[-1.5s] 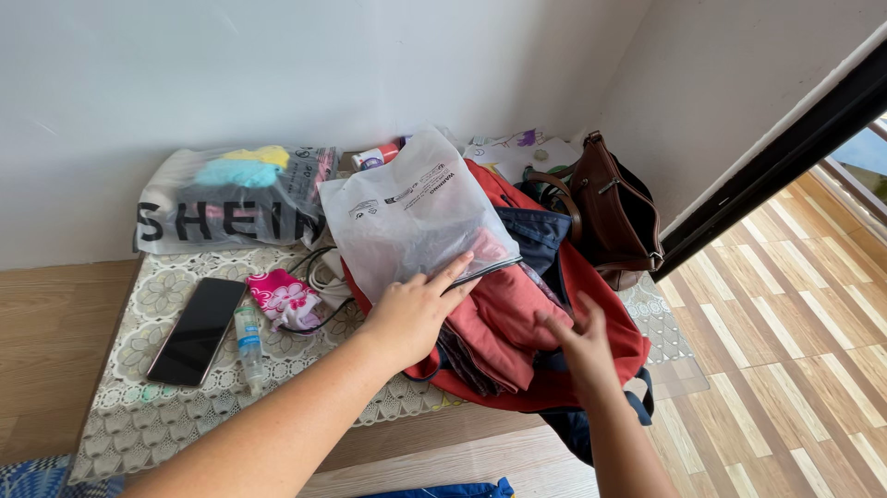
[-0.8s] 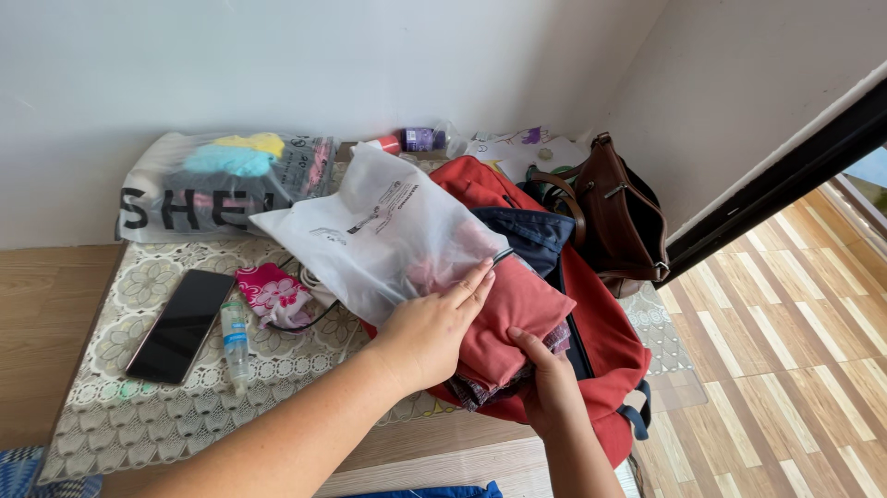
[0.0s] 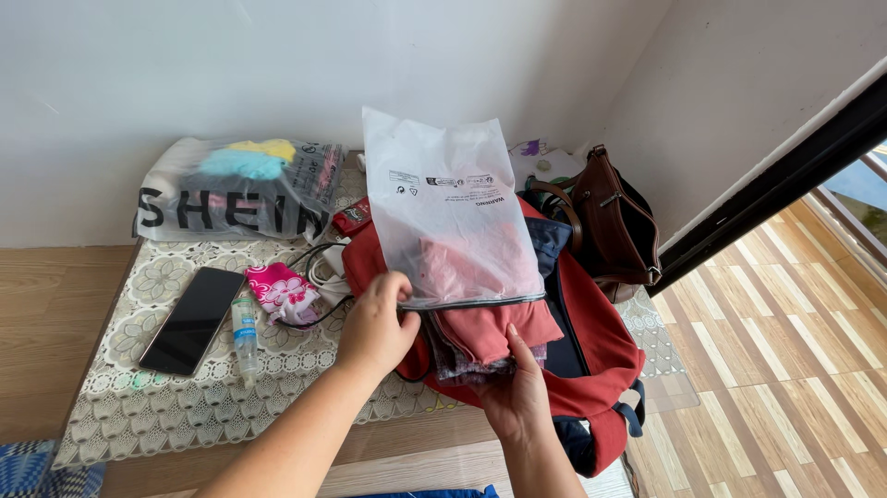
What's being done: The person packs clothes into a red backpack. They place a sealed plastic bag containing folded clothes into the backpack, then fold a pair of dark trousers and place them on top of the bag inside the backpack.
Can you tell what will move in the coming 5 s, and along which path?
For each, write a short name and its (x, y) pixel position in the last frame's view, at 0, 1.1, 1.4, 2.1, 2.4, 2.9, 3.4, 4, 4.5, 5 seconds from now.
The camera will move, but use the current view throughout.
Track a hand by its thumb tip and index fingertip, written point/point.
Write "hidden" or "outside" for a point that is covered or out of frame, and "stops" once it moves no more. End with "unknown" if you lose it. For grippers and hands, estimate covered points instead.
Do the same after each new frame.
frosted plastic zip bag: (450, 214) (392, 233) (439, 238) (431, 242) (463, 156) (432, 153) (457, 320) (430, 286) (429, 279) (424, 280)
stack of folded pink and dark clothes: (478, 302) (436, 275) (456, 273) (444, 267) (453, 189) (430, 185) (447, 275) (426, 275) (412, 275) (415, 281)
left hand: (413, 310)/(404, 284) (526, 282)/(530, 271) (482, 332)/(480, 281) (373, 271)/(367, 238) (367, 36)/(367, 29) outside (446, 312)/(447, 294) (417, 244)/(387, 207) (417, 274)/(414, 225) (389, 228)/(362, 195)
right hand: (513, 336)/(496, 329) (476, 332)/(502, 290) (500, 307)/(487, 287) (534, 304)/(527, 272) (646, 123)/(638, 107) (616, 64)/(604, 57) (582, 331)/(563, 306) (472, 254)/(475, 245) (404, 296)/(434, 242) (433, 294)/(469, 235)

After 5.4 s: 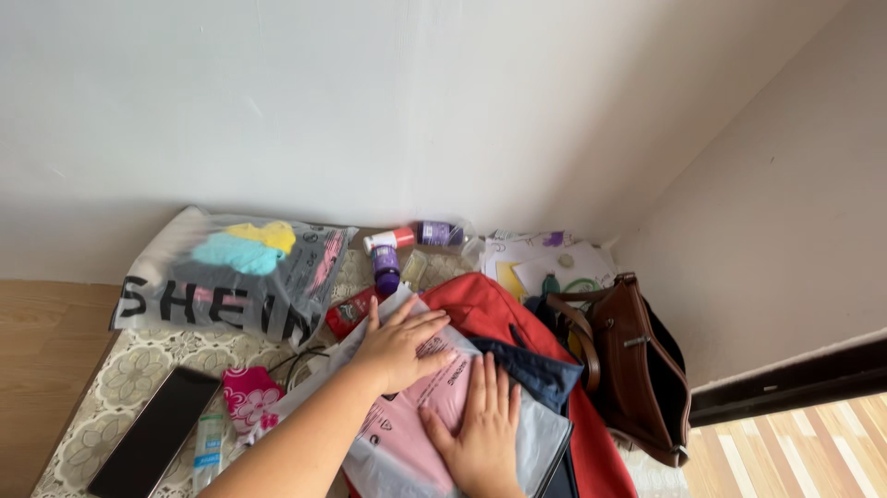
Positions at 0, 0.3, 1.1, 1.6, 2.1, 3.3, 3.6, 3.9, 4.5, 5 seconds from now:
frosted plastic zip bag: (427, 408) (436, 422) (441, 426) outside outside outside outside outside outside outside
stack of folded pink and dark clothes: (423, 408) (426, 411) (429, 388) outside outside outside outside outside outside outside
left hand: (449, 363)/(443, 321) (417, 343)/(411, 307) outside outside outside outside outside outside outside outside
right hand: (424, 419)/(481, 366) (450, 414)/(495, 368) outside/(542, 487) outside outside outside outside outside outside outside

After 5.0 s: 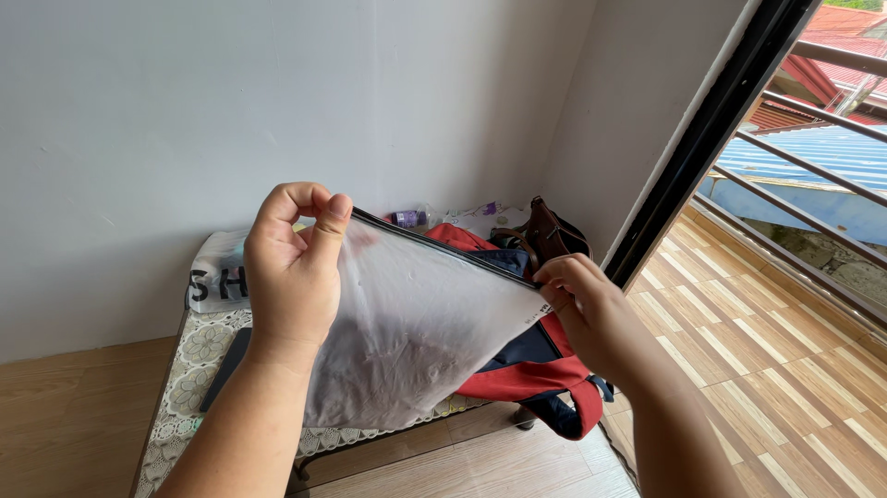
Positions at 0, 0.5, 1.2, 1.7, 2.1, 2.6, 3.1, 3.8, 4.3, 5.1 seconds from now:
frosted plastic zip bag: (409, 325) (408, 327) (442, 306) (440, 320) (444, 324) (438, 325) (443, 321) (443, 314) (448, 313) (459, 341)
stack of folded pink and dark clothes: (388, 373) (395, 370) (474, 300) (475, 320) (475, 326) (455, 322) (467, 314) (465, 306) (476, 306) (475, 349)
left hand: (346, 198)/(336, 207) (371, 179)/(361, 187) (342, 260)/(346, 264) (476, 281)/(455, 262) (465, 291)/(448, 275) (434, 306)/(401, 280) (425, 304)/(380, 290) (385, 391)/(398, 401) (411, 425)/(417, 437) (439, 326)/(424, 299)
right hand: (543, 290)/(537, 281) (467, 357)/(462, 334) (429, 384)/(406, 360) (467, 287)/(460, 259) (459, 291)/(453, 267) (449, 292)/(448, 268) (433, 309)/(420, 276) (401, 379)/(402, 304) (383, 348)/(407, 303) (500, 346)/(500, 345)

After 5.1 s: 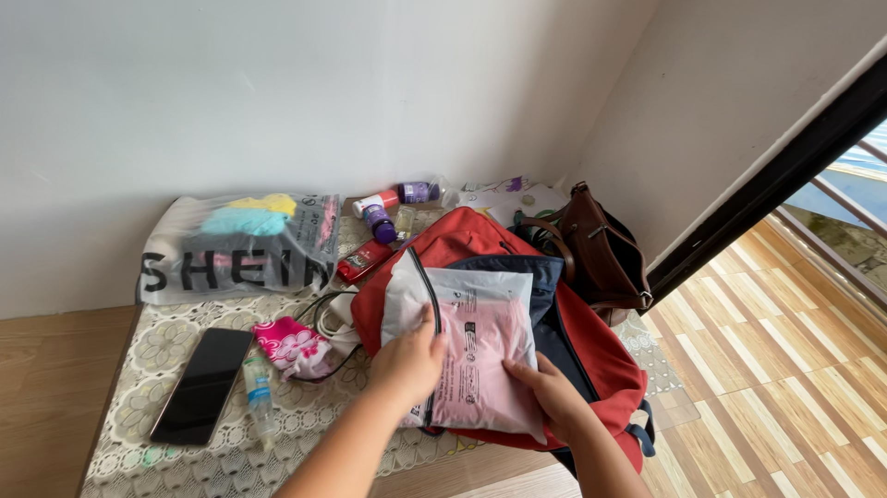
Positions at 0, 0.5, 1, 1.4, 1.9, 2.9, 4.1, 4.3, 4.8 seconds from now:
frosted plastic zip bag: (464, 349) (472, 355) (477, 362) (472, 365) (485, 329) (480, 346) (488, 319) (478, 298) (476, 303)
stack of folded pink and dark clothes: (482, 360) (486, 368) (504, 386) (504, 381) (488, 341) (473, 352) (483, 320) (472, 301) (473, 306)
red backpack with navy lining: (506, 339) (506, 339) (506, 339) (506, 339) (506, 339) (506, 339) (518, 320) (526, 313) (526, 291)
left hand: (442, 332)/(427, 297) (485, 334)/(431, 283) (509, 367)/(490, 305) (506, 379)/(484, 317) (421, 314)/(397, 272) (452, 303)/(456, 263) (465, 112)/(489, 141) (495, 114)/(514, 141) (479, 108)/(497, 128)
right hand: (512, 359)/(510, 352) (515, 369)/(545, 335) (461, 252)/(468, 244) (449, 247)/(460, 256) (502, 227)/(510, 234) (511, 349)/(493, 315) (525, 311)/(499, 311) (503, 277)/(481, 285) (428, 311)/(439, 252)

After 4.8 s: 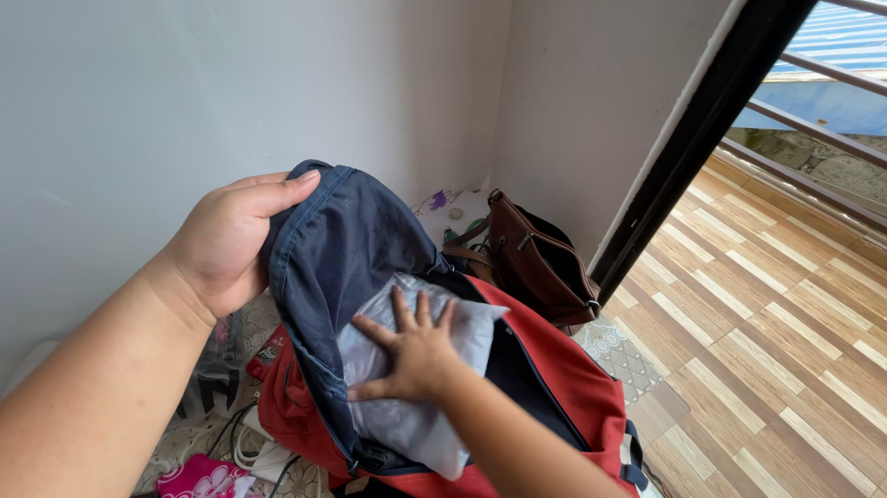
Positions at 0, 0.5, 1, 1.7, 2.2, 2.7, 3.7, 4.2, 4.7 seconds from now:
frosted plastic zip bag: (416, 371) (397, 373) (403, 387) hidden hidden hidden hidden hidden hidden
stack of folded pink and dark clothes: (413, 376) (395, 379) (400, 394) hidden hidden hidden hidden hidden hidden
red backpack with navy lining: (441, 380) (425, 384) (429, 395) (439, 385) (450, 396) (447, 372) (450, 386) (466, 359) (466, 359)
SHEIN plastic bag of clothes: (166, 373) (166, 373) (166, 373) (166, 373) (166, 373) (166, 373) (166, 373) (173, 368) (197, 317)
left hand: (304, 181)/(343, 194) (233, 183)/(276, 199) (242, 220)/(279, 232) (515, 422)/(497, 403) (415, 374)/(393, 315) (459, 378)/(424, 319) (26, 481)/(28, 470) (77, 390)/(99, 394) (113, 289)/(147, 267)
right hand: (358, 404)/(361, 322) (351, 403)/(359, 323) (354, 398)/(380, 341) (595, 390)/(588, 348) (565, 396)/(558, 348) (580, 403)/(593, 351) (273, 470)/(255, 420) (338, 442)/(334, 405) (410, 352)/(389, 358)

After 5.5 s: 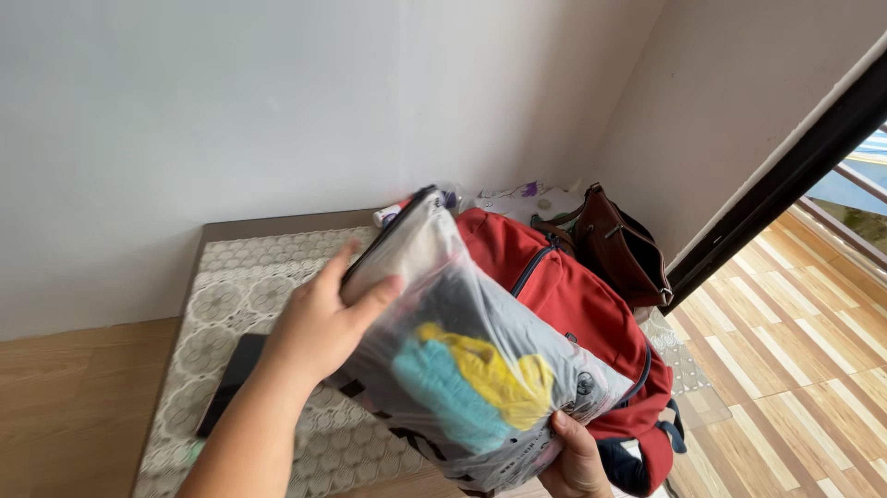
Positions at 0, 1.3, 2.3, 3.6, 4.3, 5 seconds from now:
SHEIN plastic bag of clothes: (464, 353) (440, 429) (436, 386) (376, 374) (422, 355) (322, 219)
left hand: (391, 282)/(366, 262) (511, 354)/(495, 344) (296, 301)/(306, 298) (271, 288)/(289, 281) (345, 400)/(366, 404) (297, 137)/(309, 166)
right hand: (558, 420)/(531, 393) (530, 357)/(523, 352) (567, 336)/(558, 331) (400, 365)/(371, 293) (499, 332)/(494, 303) (378, 269)/(398, 247)

